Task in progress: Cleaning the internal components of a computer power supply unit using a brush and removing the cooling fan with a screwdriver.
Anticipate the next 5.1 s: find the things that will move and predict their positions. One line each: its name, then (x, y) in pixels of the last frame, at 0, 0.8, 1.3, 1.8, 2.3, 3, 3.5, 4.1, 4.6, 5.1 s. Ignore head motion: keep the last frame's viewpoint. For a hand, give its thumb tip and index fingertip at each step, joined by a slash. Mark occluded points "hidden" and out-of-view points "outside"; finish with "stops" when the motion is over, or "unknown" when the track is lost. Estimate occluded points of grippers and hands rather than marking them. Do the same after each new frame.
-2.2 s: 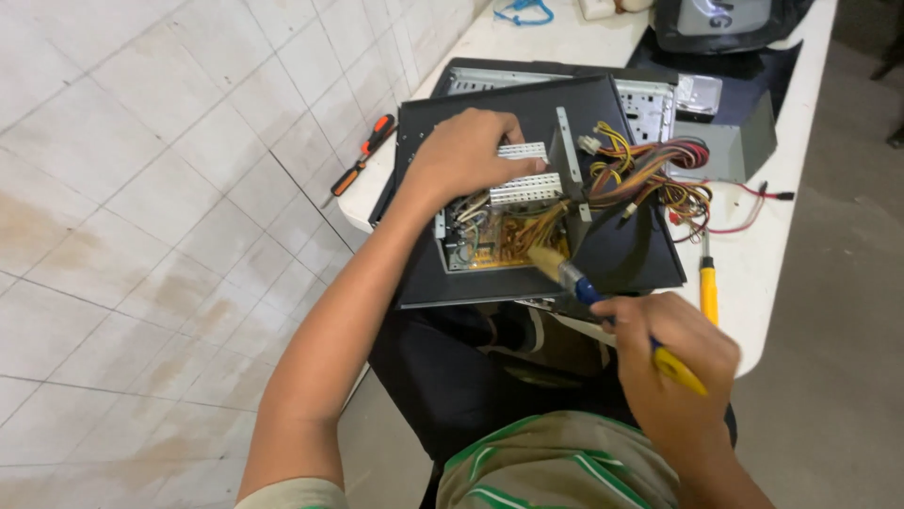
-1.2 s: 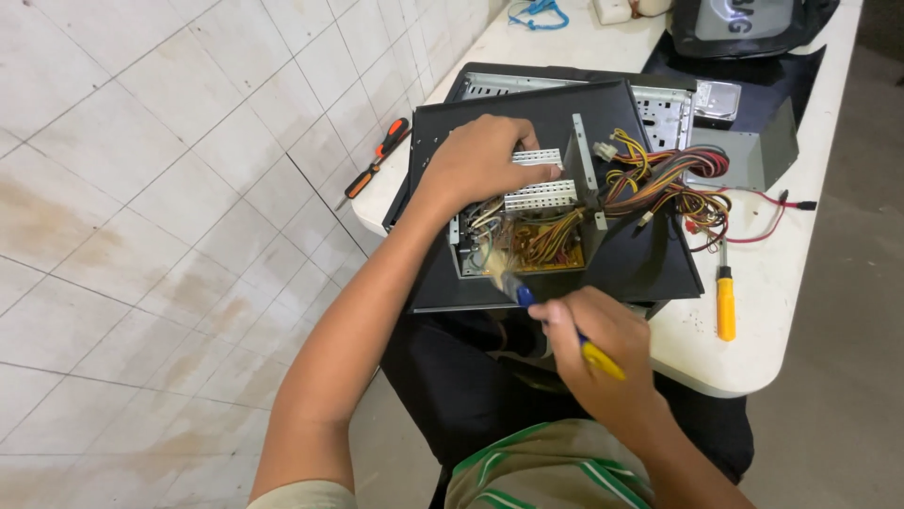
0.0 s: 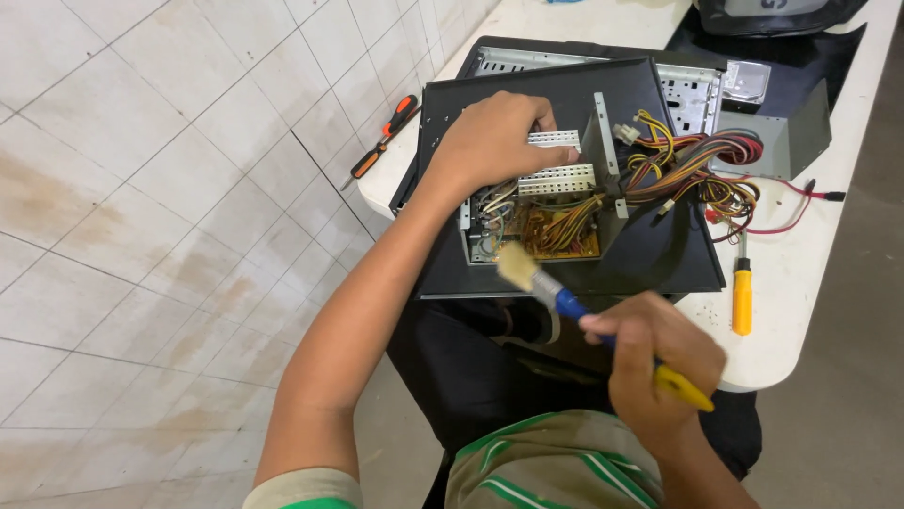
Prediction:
paintbrush with blue and yellow handle: (593, 322) (537, 303) (547, 324) (588, 313) (468, 333) (446, 343) (557, 305) (659, 292) (715, 281) (866, 183)
left hand: (577, 157)/(541, 142) (580, 156)/(543, 141) (580, 157)/(542, 141) (578, 156)/(541, 143) (578, 155)/(543, 141) (578, 155)/(544, 139) (575, 156)/(540, 142) (514, 71)/(507, 47) (467, 176)/(454, 121) (472, 87)/(494, 102)
right hand: (634, 308)/(587, 325) (560, 308)/(530, 312) (584, 314)/(548, 329) (613, 304)/(586, 294) (438, 372)/(451, 379) (400, 400)/(433, 392) (588, 348)/(572, 361) (660, 295)/(643, 273) (765, 230)/(711, 245) outside/(876, 126)

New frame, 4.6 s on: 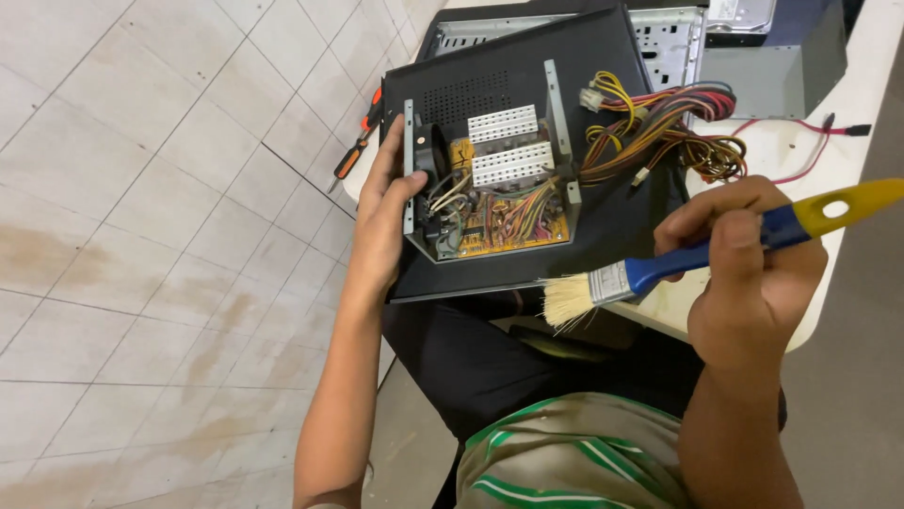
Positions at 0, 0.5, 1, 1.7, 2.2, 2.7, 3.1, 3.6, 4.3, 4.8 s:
paintbrush with blue and yellow handle: (706, 254) (874, 124) (551, 74) (506, 62) stops
yellow-handled screwdriver: (749, 241) (749, 241) (749, 241) (749, 241) (750, 238) (780, 225) (795, 242) (502, 355) (469, 324) (454, 324)
open power supply unit with cables: (492, 178) (489, 176) (486, 174) (477, 188) (495, 190) (490, 194) (511, 191) stops
black cooling fan: (431, 160) (428, 156) (422, 156) (404, 191) (435, 216) (447, 224) (487, 223) (488, 227) stops
left hand: (419, 176)/(403, 117) (408, 80)/(442, 89) (401, 68)/(415, 119) (341, 108)/(369, 163) (398, 154)/(412, 187) (454, 258)/(437, 200) (501, 255)/(489, 192) (450, 240)/(477, 171) (454, 247)/(486, 194) (448, 235)/(486, 186)
right hand: (730, 206)/(680, 224) outside/(867, 59) (516, 79)/(504, 64) (773, 255)/(785, 260) (751, 262)/(769, 255) (784, 257)/(801, 253) (799, 260)/(803, 264) (542, 371)/(523, 366) (510, 309)/(488, 337) (512, 300)/(491, 333)

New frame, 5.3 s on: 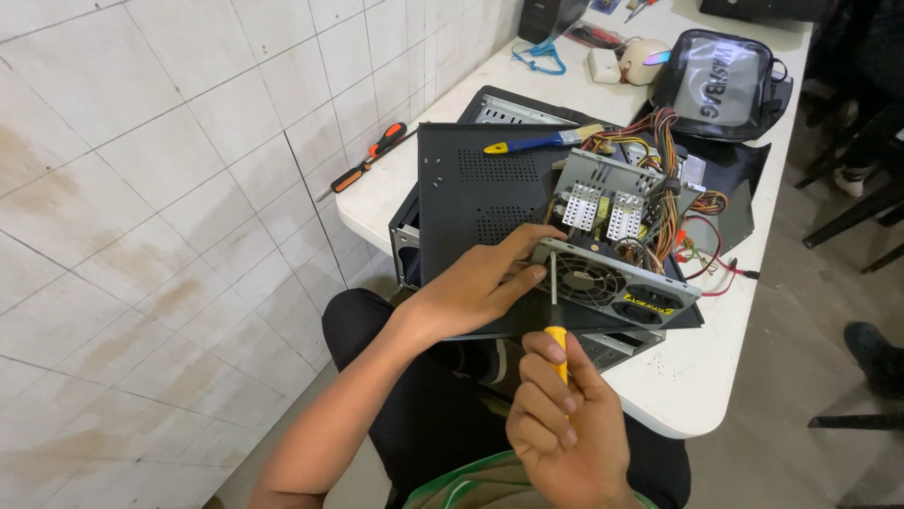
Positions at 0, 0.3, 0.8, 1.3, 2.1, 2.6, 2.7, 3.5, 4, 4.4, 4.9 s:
yellow-handled screwdriver: (557, 334) (563, 332) (553, 332) (546, 330) (554, 333) (550, 334) (546, 331) (544, 335) (541, 331) stops
left hand: (540, 269)/(562, 239) (537, 267)/(561, 241) (542, 269)/(566, 241) (545, 265)/(566, 235) (548, 273)/(565, 241) (549, 277)/(567, 238) (549, 278)/(567, 238) (548, 279)/(568, 236) (552, 284)/(574, 230) stops
right hand: (565, 336)/(563, 363) (569, 334)/(581, 370) (568, 327)/(537, 338) (552, 334)/(521, 337) (567, 326)/(552, 340) (564, 321)/(538, 336) (561, 319)/(535, 336) (562, 301)/(517, 330) (557, 318)/(523, 327) (559, 309)/(525, 318) (553, 330)/(530, 338)

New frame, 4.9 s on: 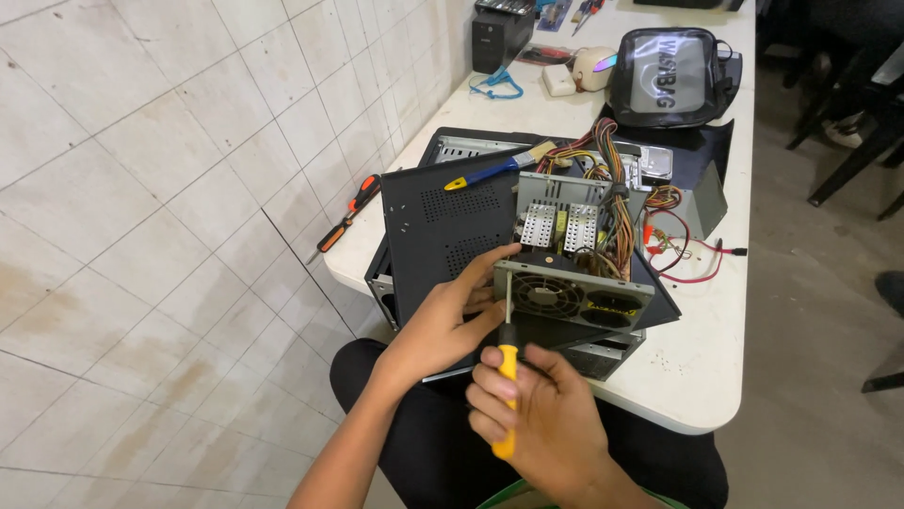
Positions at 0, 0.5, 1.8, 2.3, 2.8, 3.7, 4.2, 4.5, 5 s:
yellow-handled screwdriver: (507, 356) (500, 355) (503, 358) (497, 357) (497, 360) (503, 371) (580, 407) stops
right hand: (523, 353)/(501, 365) (509, 361)/(488, 358) (511, 364)/(490, 358) (505, 358)/(486, 354) (504, 360)/(480, 356) (510, 368)/(480, 380) (586, 395)/(559, 420) (581, 391)/(560, 420) (587, 390)/(566, 417)

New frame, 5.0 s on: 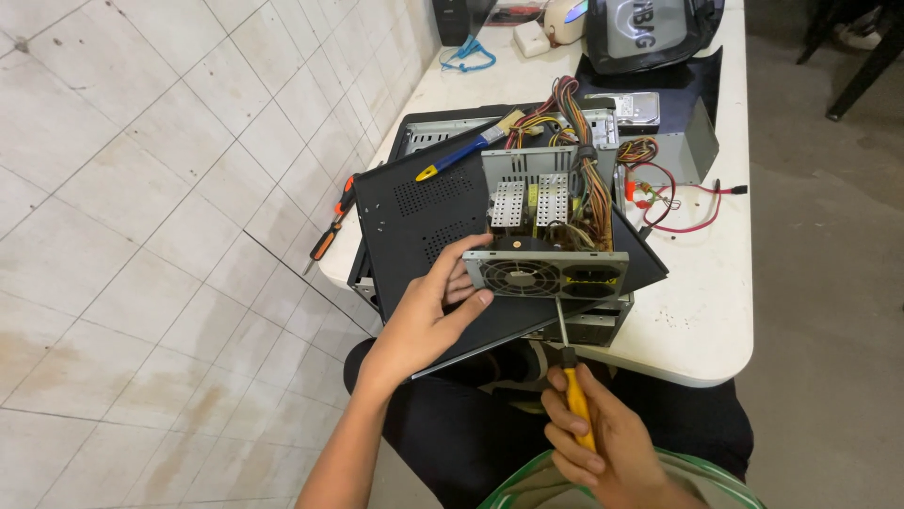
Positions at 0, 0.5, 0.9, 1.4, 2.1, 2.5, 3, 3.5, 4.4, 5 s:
yellow-handled screwdriver: (571, 373) (619, 378) (621, 374) (618, 379) (620, 377) (608, 377) (600, 370) (616, 371) (599, 392) (595, 391)
black cooling fan: (518, 259) (546, 267) (549, 265) (548, 264) (547, 262) (543, 261) (526, 256) stops
small silver screw: hidden (585, 300) (587, 299) (587, 297) (585, 295) (581, 295) (562, 295) (565, 306) stops
left hand: (490, 293)/(495, 239) (553, 306)/(533, 252) (555, 304)/(535, 248) (551, 305)/(532, 246) (551, 301)/(536, 249) (549, 298)/(525, 242) (529, 287)/(514, 237) (492, 290)/(477, 265) (484, 270)/(478, 264) (477, 273)/(491, 265)
right hand: (578, 361)/(559, 391) (633, 373)/(603, 390) (618, 374)/(590, 381) (626, 368)/(586, 387) (620, 379)/(607, 381) (621, 367)/(584, 378) (593, 367)/(578, 374) (609, 376)/(590, 374) (588, 393)/(574, 392) (584, 394)/(570, 393)

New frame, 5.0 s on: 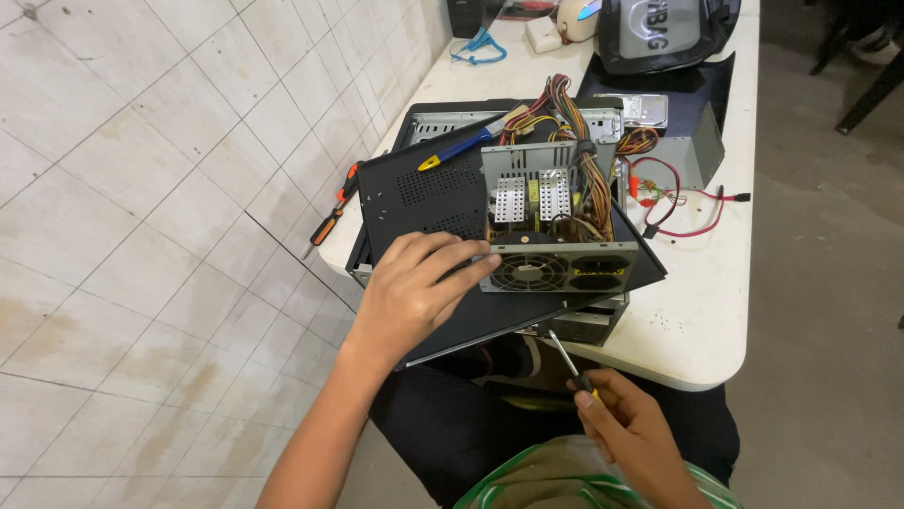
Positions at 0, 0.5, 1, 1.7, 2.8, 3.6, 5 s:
yellow-handled screwdriver: (589, 390) (591, 392) (589, 396) (713, 323) (684, 304) (683, 307) (629, 314)
black cooling fan: (527, 253) (527, 253) (527, 253) (521, 250) (521, 205) (569, 175) (582, 188)
small silver screw: (493, 260) (491, 260) (457, 300) (450, 297) stops
left hand: (478, 266)/(492, 259) (490, 262)/(482, 259) (456, 309)/(456, 297) (534, 240)/(517, 255) (540, 217)/(535, 192) (586, 157)/(569, 107) (593, 195)/(584, 144)
right hand: (577, 393)/(564, 391) (579, 393)/(565, 391) (580, 394)/(564, 394) (700, 323)/(712, 311) (674, 311)/(690, 298) (677, 311)/(688, 297) (475, 125)/(455, 131)

